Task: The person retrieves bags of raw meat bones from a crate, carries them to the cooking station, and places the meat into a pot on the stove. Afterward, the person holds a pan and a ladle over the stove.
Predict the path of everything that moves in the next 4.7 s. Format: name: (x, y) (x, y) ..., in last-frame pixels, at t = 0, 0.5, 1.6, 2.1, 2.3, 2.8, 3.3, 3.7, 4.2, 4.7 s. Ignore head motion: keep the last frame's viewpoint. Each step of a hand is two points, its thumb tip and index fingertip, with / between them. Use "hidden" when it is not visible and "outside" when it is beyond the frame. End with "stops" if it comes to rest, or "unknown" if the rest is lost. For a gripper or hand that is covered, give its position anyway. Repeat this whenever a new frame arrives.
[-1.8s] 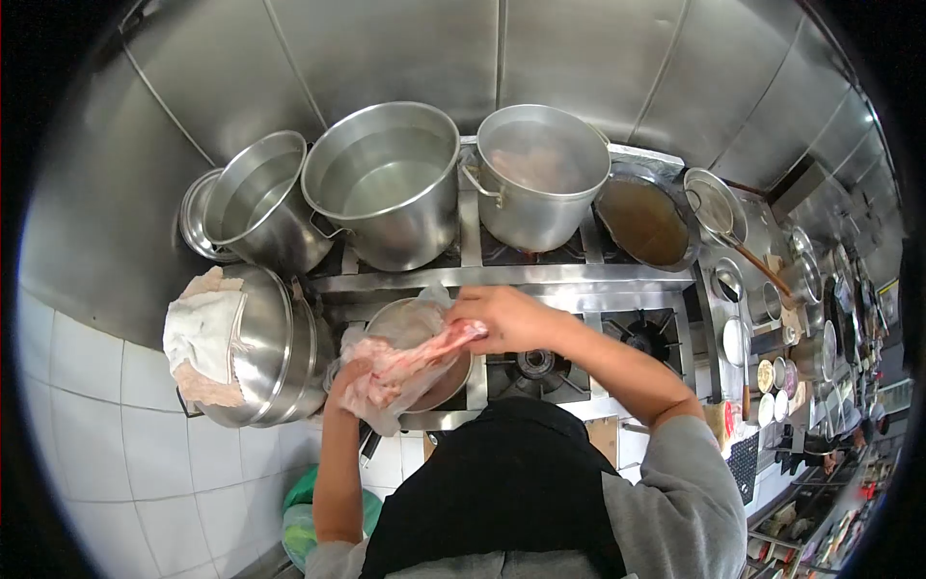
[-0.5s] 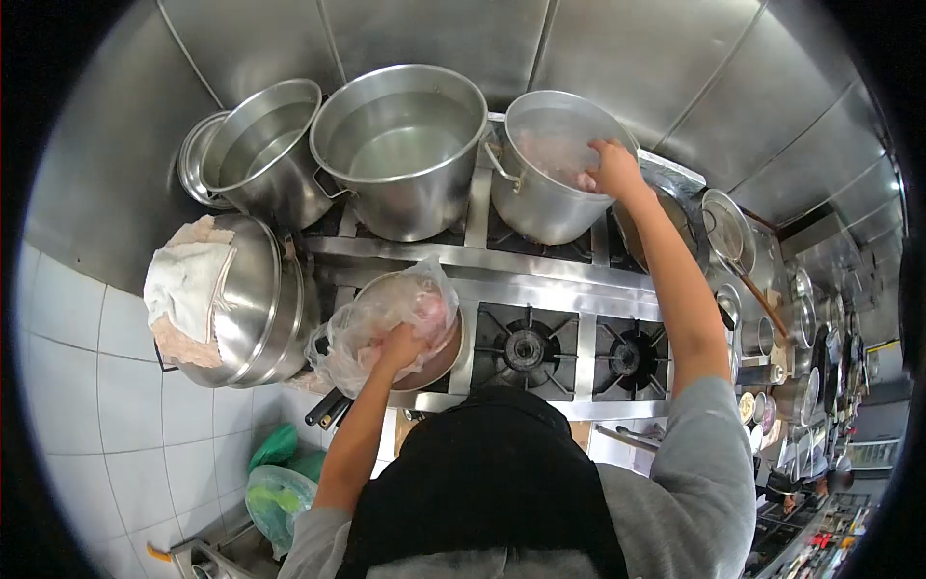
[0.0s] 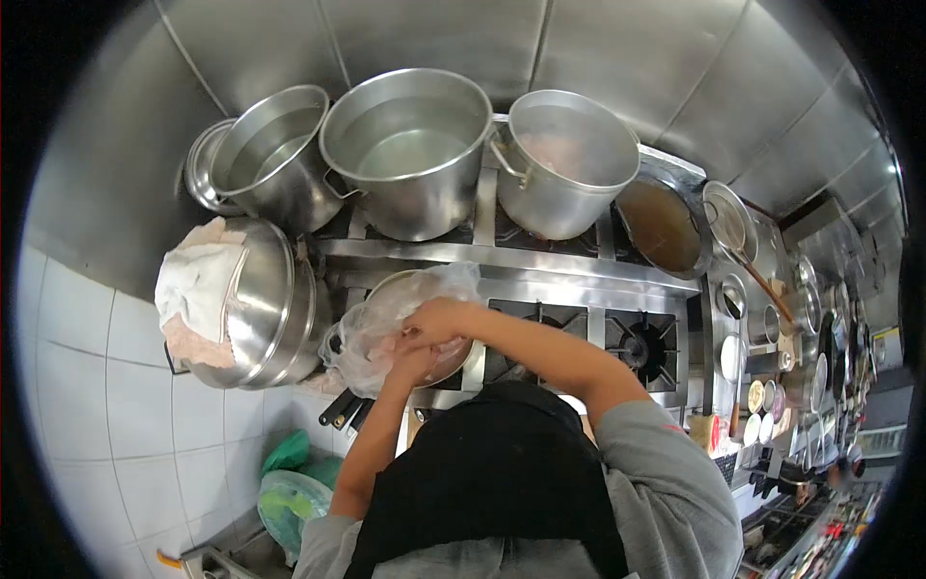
raw meat bone: (422, 313) (403, 315) (617, 151) (602, 144) hidden hidden hidden hidden hidden hidden
translucent plastic bag: (398, 327) (409, 335) (402, 329) (395, 336) (394, 333) (256, 412) (244, 530) (294, 519) stops
silver frying pan with black handle: (420, 333) (420, 333) (420, 333) (420, 333) (420, 333) (420, 333) (420, 333) (420, 333) (419, 330) (483, 331)
left hand: (437, 345)/(436, 334) (413, 332)/(402, 310) (423, 360)/(412, 334) (397, 355)/(381, 345) (375, 353)/(363, 347) (223, 465)/(214, 454) (238, 543)/(230, 544) (291, 458)/(275, 448) (362, 408)/(351, 403) (469, 423)/(462, 433)
right hand: (413, 349)/(411, 332) (447, 326)/(445, 291) (639, 131)/(645, 121) (603, 149)/(604, 132) (608, 158)/(607, 140) (491, 372)/(464, 333) (402, 478)/(376, 453) (549, 466)/(537, 440) (767, 359)/(765, 358) (735, 394)/(739, 390)

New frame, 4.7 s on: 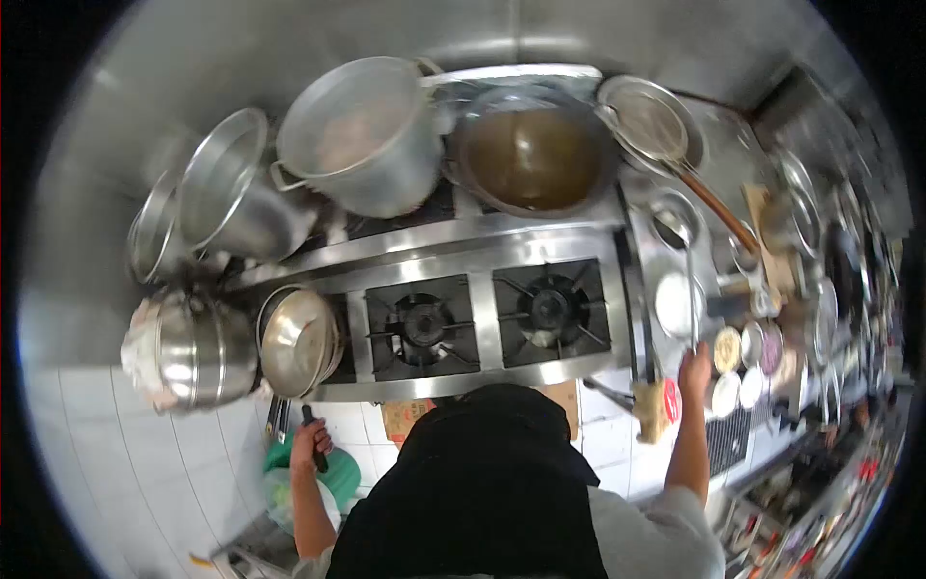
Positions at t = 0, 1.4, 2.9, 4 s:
silver frying pan with black handle: (297, 343) (303, 103) (276, 122) (259, 302)
steel ladle with wooden handle: (690, 282) (609, 213) (581, 164) (352, 146)
left hand: (319, 422)/(313, 431) (286, 196)/(273, 210) (267, 229)/(252, 267) (289, 425)/(285, 429)
right hand: (689, 354)/(697, 347) (626, 331)/(618, 317) (641, 248)/(628, 261) (382, 132)/(382, 155)

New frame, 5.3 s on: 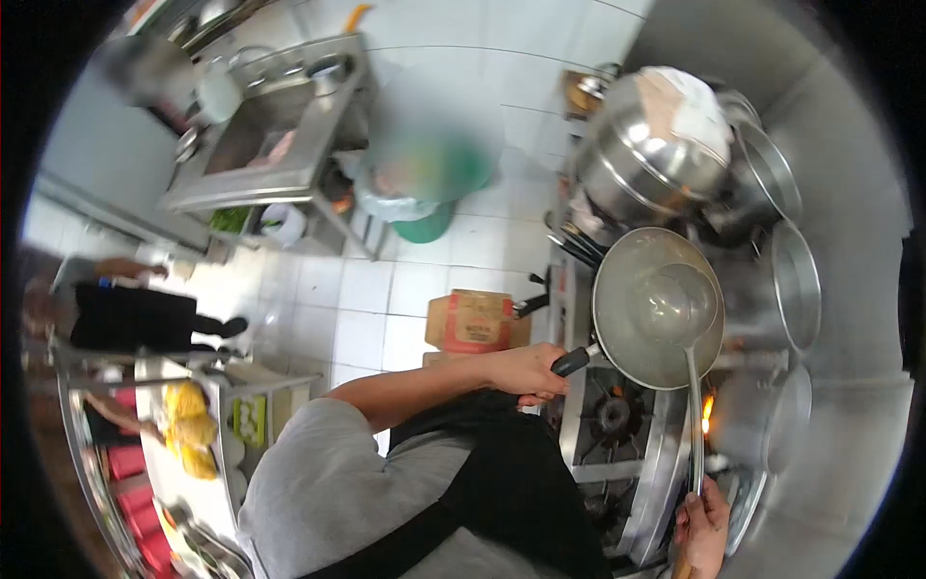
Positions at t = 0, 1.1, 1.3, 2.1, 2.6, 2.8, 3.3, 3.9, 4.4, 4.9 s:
silver frying pan with black handle: (657, 308) (239, 126) (234, 123) (244, 97) (306, 84) (445, 119) (727, 339) (751, 411) (757, 429) (752, 429)
steel ladle with wooden handle: (694, 405) (360, 122) (376, 136) (366, 137) (529, 164) (739, 330) (778, 498) (777, 476) (792, 513) (735, 526)
left hand: (567, 390)/(556, 387) (240, 184)/(235, 192) (237, 170)/(232, 176) (236, 143)/(231, 142) (277, 157)/(266, 167) (369, 205)/(362, 202) (628, 366)/(622, 354) (679, 423)/(677, 414) (694, 438)/(689, 430) (683, 443)/(681, 433)
right hand: (694, 495)/(693, 477) (377, 172)/(383, 162) (385, 184)/(392, 177) (370, 177)/(377, 174) (522, 234)/(520, 226) (701, 408)/(696, 394) (764, 508)/(752, 518) (777, 489)/(769, 493) (790, 533)/(779, 527) (725, 562)/(716, 555)

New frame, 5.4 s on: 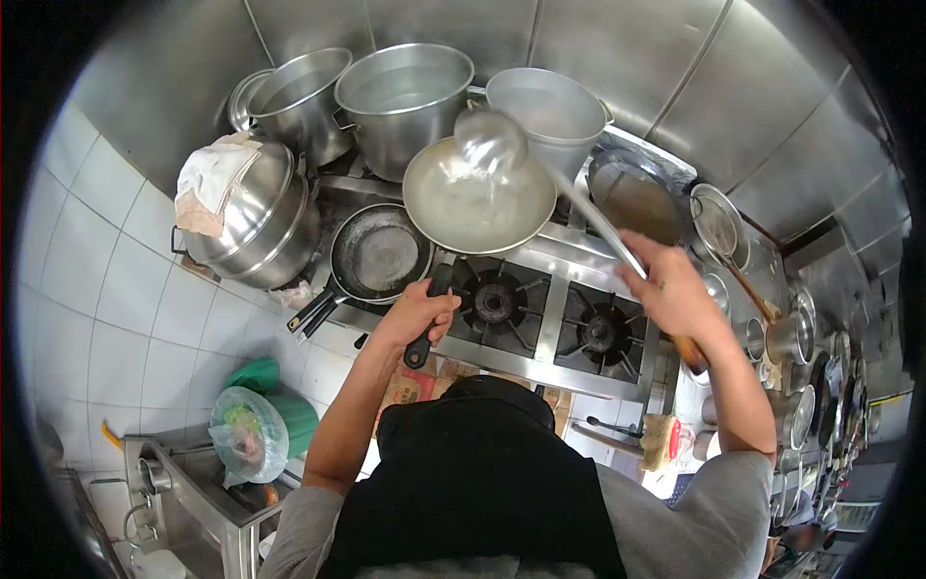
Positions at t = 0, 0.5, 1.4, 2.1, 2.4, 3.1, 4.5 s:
silver frying pan with black handle: (479, 194) (467, 193) (382, 215) (192, 448) (173, 509) (183, 539) (366, 260)
steel ladle with wooden handle: (586, 210) (584, 126) (514, 170) (226, 401) (200, 449) (230, 445) (576, 474)
left hand: (459, 302)/(447, 303) (450, 307)/(439, 305) (394, 331)/(386, 334) (252, 508)/(253, 508) (226, 546)/(228, 549) (208, 553)/(213, 560) (328, 338)/(325, 338)
right hand: (630, 268)/(627, 244) (598, 148)/(607, 155) (585, 179)/(572, 193) (284, 430)/(266, 409) (241, 469)/(227, 450) (260, 475)/(254, 453) (567, 536)/(572, 517)

